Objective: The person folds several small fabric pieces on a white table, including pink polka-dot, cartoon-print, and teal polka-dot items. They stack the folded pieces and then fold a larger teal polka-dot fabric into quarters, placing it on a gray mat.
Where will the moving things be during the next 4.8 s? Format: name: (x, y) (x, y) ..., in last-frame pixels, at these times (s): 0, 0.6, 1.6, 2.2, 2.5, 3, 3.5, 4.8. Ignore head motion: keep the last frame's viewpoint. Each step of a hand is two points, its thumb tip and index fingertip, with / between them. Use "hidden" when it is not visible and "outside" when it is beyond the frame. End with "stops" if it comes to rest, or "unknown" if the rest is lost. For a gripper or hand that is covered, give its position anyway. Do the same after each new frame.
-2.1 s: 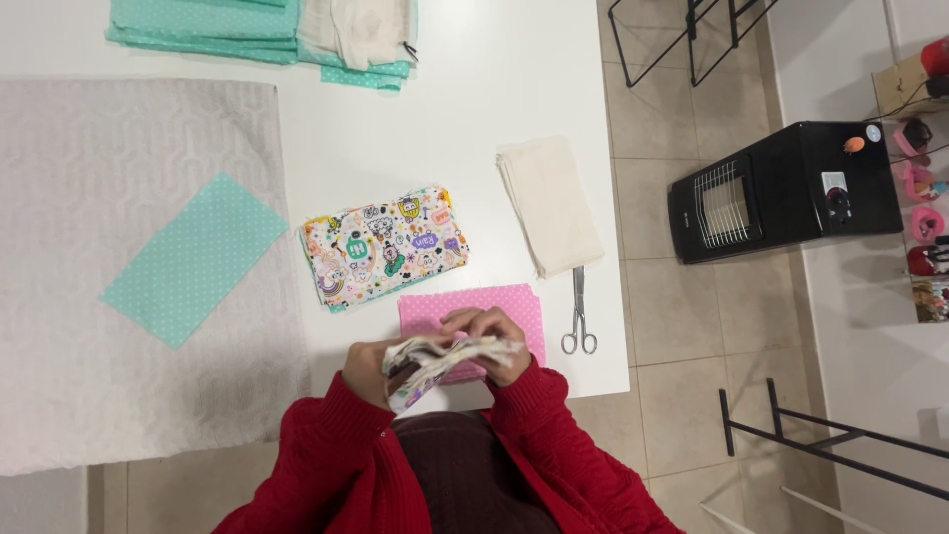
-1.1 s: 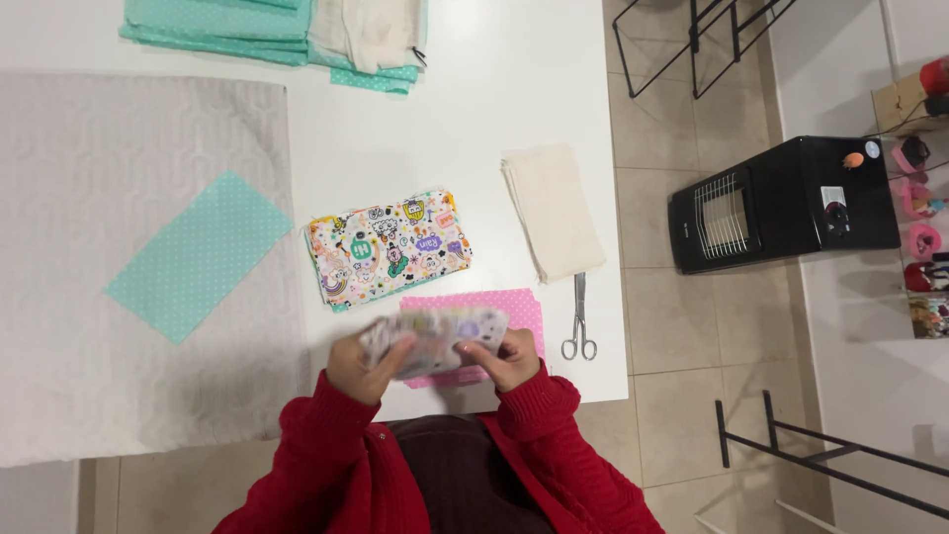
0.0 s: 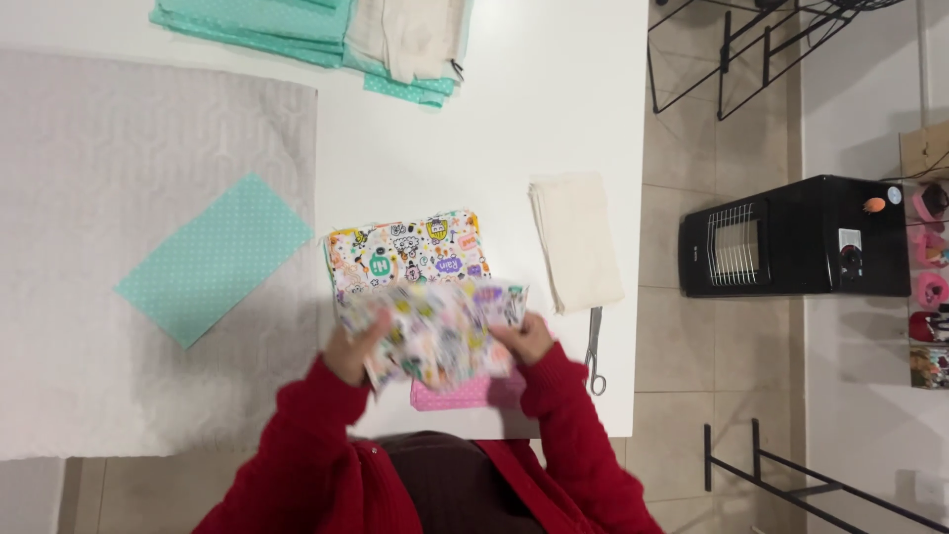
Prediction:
cartoon-print fabric bundle: (432, 332) (398, 262) (385, 247) (382, 245) (386, 243) (381, 247) (374, 248) (387, 247)
cartoon-print fabric stack: (406, 254) hidden (437, 267) (437, 263) (439, 255) (437, 259) (427, 259) (447, 259)
left hand: (411, 311)/(399, 311) (437, 299)/(429, 248) (420, 237)/(418, 243) (419, 241)/(417, 239) (443, 272)/(423, 262) (406, 239)/(396, 266) (377, 233)/(362, 198) (442, 275)/(430, 273)
right hand: (482, 333)/(487, 319) (462, 255)/(465, 246) (465, 279)/(485, 262) (463, 261)/(470, 270) (458, 250)/(455, 248) (478, 274)/(485, 267) (484, 279)/(488, 266) (486, 280)/(489, 263)

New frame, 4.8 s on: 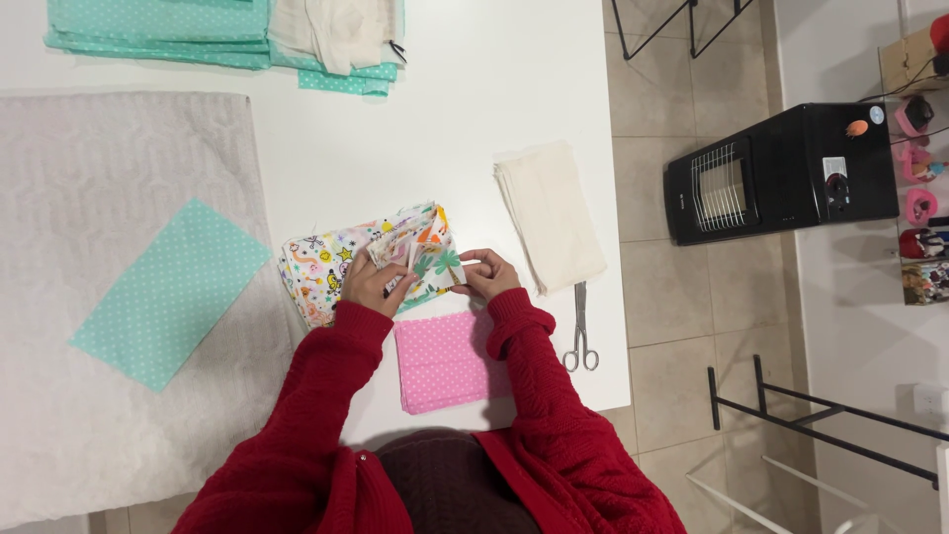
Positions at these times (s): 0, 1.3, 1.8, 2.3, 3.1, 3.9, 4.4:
left hand: (416, 277)/(404, 277) (403, 270)/(400, 271) (403, 270)/(401, 272) (404, 271)/(401, 273) (379, 257)/(374, 268) (399, 273)/(384, 259) (395, 271)/(381, 278)
right hand: (465, 274)/(466, 256) (456, 280)/(462, 255) (458, 280)/(462, 257) (456, 275)/(463, 257) (448, 267)/(458, 257) (444, 266)/(449, 260) (462, 268)/(466, 253)

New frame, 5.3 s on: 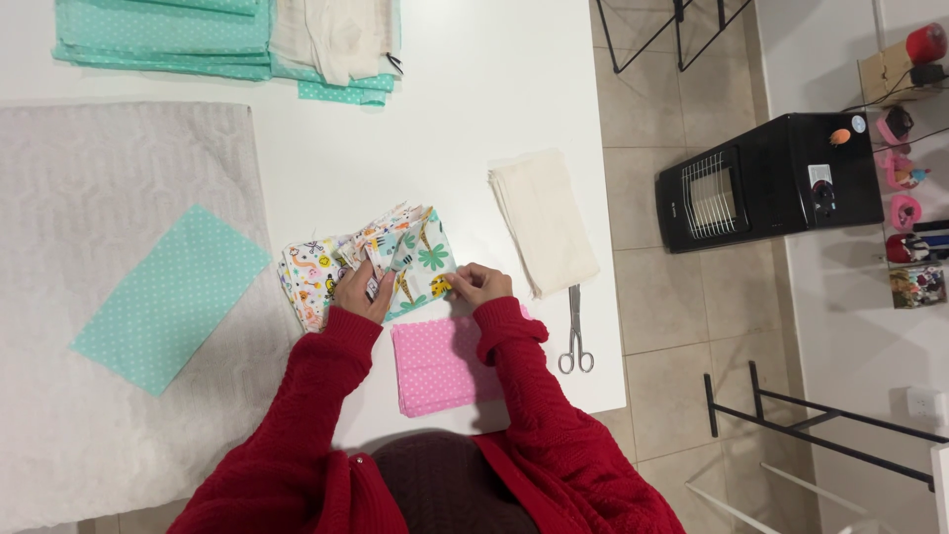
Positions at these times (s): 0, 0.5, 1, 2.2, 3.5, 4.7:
cartoon-print fabric stack: (412, 260) (385, 245) (378, 243) (388, 240) (387, 240) (415, 261)
left hand: (392, 273)/(377, 289) (386, 279)/(377, 278) (369, 273)/(362, 270) (394, 276)/(383, 290) stops
right hand: (445, 278)/(452, 284) (454, 265)/(453, 258) (437, 275)/(448, 279) (478, 244)/(457, 243) (458, 264)/(455, 247) (460, 262)/(456, 249)

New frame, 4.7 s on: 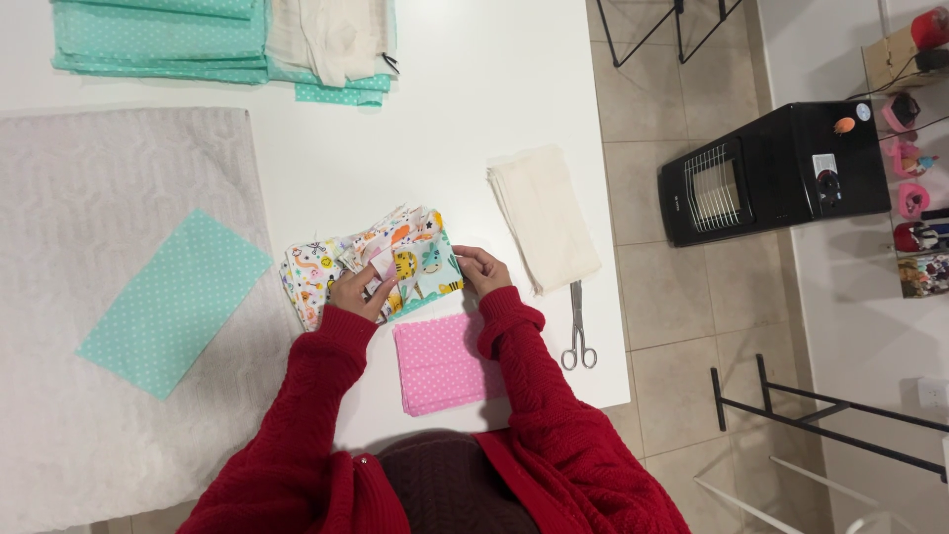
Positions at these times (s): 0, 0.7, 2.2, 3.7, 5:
left hand: (390, 281)/(381, 284) (388, 282)/(383, 281) (395, 285)/(376, 233) (409, 291)/(423, 280) (410, 290)/(423, 281)
right hand: (460, 261)/(456, 248) (455, 263)/(453, 249) (467, 264)/(456, 247) (439, 272)/(446, 255) (439, 274)/(446, 265)

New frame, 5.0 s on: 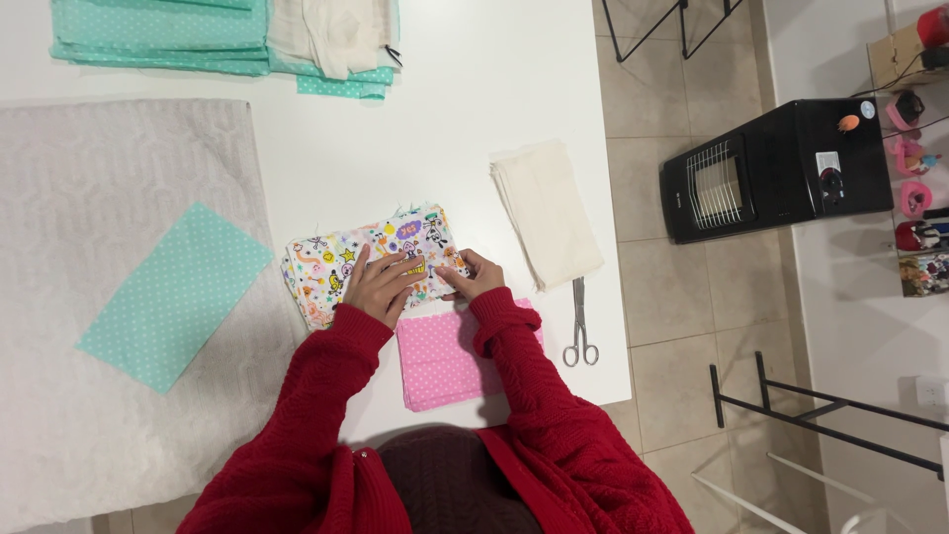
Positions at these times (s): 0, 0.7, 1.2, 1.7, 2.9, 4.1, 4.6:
cartoon-print fabric bundle: (371, 260) (370, 260) (369, 261) (367, 263) (339, 268) (352, 274) (251, 294)
left hand: (411, 285)/(424, 276) (411, 284)/(424, 276) (412, 281)/(418, 253) (391, 282)/(380, 246) (400, 275)/(386, 288) (404, 274)/(391, 278) (255, 279)/(243, 262)
right hand: (440, 269)/(447, 260) (440, 268)/(448, 261) (439, 267)/(447, 261) (435, 272)/(445, 261) (403, 297)/(418, 273) (447, 250)/(441, 250) (426, 271)/(436, 270)

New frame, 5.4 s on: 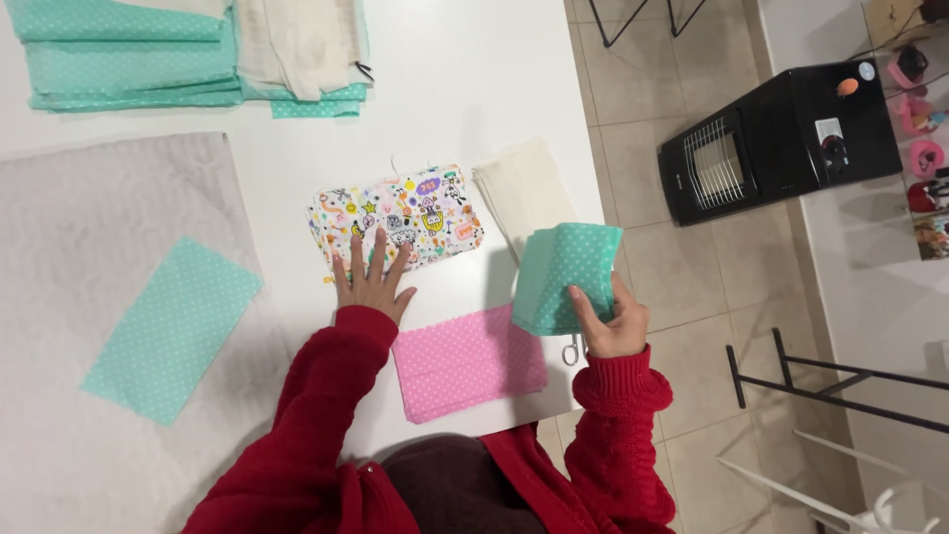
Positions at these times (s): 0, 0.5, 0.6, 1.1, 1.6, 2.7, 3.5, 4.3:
cartoon-print fabric bundle: (396, 223) (387, 202) stops
teal polka-dot fabric stack: (565, 277) (449, 302) (440, 294) (420, 294) (413, 287) stops
light teal polka-dot fabric piece: (172, 329) (172, 329) (172, 329) (172, 329) (172, 329) (172, 329) (171, 332) (351, 412)
pink polka-dot fabric stack: (469, 363) (469, 363) (469, 363) (469, 363) (469, 363) (426, 387) (415, 415) (415, 415)
left hand: (408, 283)/(401, 248) (375, 271)/(369, 255) (377, 306)/(375, 288) (381, 314)/(381, 301) (365, 297)/(357, 296) (389, 423)/(403, 411) (174, 328)/(103, 307) (359, 388)/(365, 368)
right hand: (562, 286)/(575, 298) (505, 312)/(509, 310) (504, 307)/(512, 300) (461, 304)/(467, 280) (454, 286)/(470, 276) (444, 399)/(460, 344) (429, 396)/(430, 349) (402, 376)/(398, 357)

